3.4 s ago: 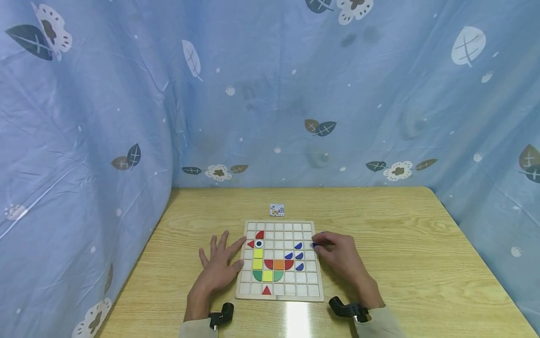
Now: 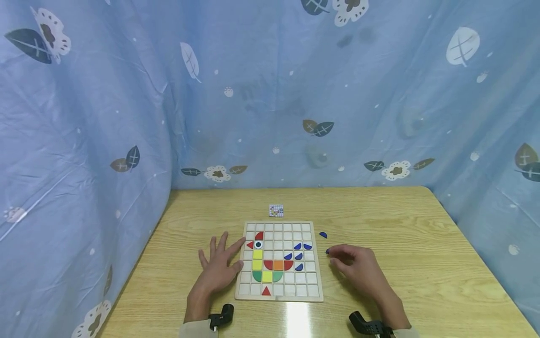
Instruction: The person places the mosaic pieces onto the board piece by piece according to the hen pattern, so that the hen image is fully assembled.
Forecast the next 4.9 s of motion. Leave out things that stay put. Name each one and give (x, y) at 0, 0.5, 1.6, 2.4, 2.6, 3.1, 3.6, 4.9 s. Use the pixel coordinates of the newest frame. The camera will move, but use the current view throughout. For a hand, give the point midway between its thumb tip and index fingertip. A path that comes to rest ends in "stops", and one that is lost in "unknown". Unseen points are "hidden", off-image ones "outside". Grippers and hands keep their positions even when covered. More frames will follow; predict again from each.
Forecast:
blue semicircle mosaic piece: (328, 252) (324, 244) (313, 250) (306, 256) stops
blue semicircle mosaic piece: (323, 235) (323, 235) (323, 235) (323, 235) (323, 235) (323, 235) (323, 235) (331, 251)
right hand: (331, 259) (326, 246) (316, 252) (306, 258) (306, 258) (330, 255) (339, 249) (333, 251)

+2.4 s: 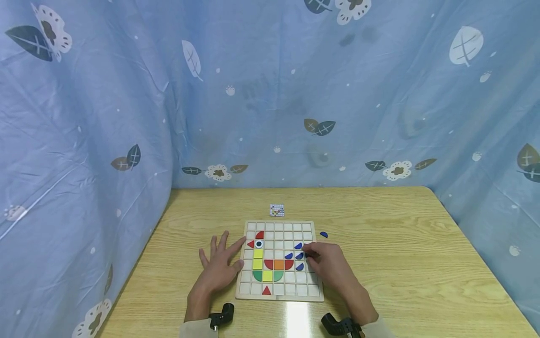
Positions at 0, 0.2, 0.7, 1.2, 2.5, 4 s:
blue semicircle mosaic piece: (324, 234) (324, 234) (324, 234) (324, 234) (332, 251) (326, 253)
right hand: (306, 258) (307, 257) (331, 255) (340, 248) (334, 251) (327, 255)

